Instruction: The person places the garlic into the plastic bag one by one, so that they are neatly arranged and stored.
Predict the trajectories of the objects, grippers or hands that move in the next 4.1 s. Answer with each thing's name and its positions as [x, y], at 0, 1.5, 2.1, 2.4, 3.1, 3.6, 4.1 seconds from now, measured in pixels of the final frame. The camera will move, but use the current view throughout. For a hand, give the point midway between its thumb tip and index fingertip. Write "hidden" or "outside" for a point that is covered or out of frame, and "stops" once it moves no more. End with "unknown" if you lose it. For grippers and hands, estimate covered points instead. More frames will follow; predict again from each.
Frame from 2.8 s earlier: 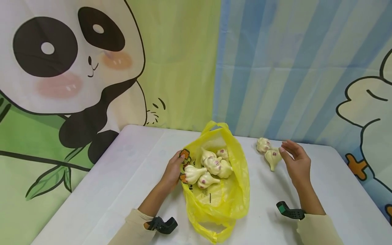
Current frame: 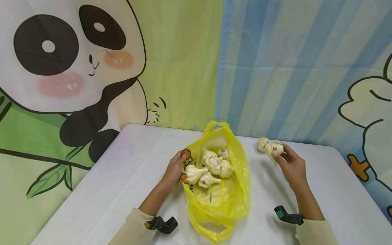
white garlic bulb: [274, 150] [235, 139] [220, 145] [219, 146] [220, 150] stops
right hand: [277, 148] [236, 138] [221, 143] [220, 143] [221, 142] [234, 140] [249, 142]

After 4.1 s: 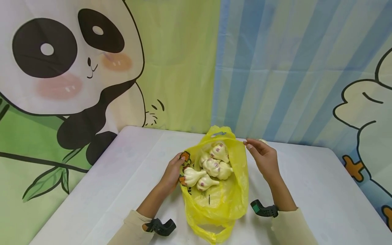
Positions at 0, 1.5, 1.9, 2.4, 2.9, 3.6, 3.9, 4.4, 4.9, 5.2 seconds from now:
white garlic bulb: [262, 142] [262, 142] [262, 142] [262, 142] [262, 145] [262, 146] [262, 146] [262, 142] [261, 135] [258, 132]
right hand: [247, 144] [268, 143] [268, 145] [267, 143] [264, 141] [261, 145] [261, 145] [263, 141] [262, 134] [259, 130]

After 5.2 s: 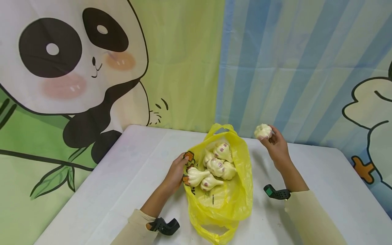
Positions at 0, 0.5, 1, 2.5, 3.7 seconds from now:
white garlic bulb: [263, 132] [253, 127] [247, 126] [217, 146] [217, 156]
right hand: [265, 130] [255, 126] [249, 126] [216, 146] [215, 156]

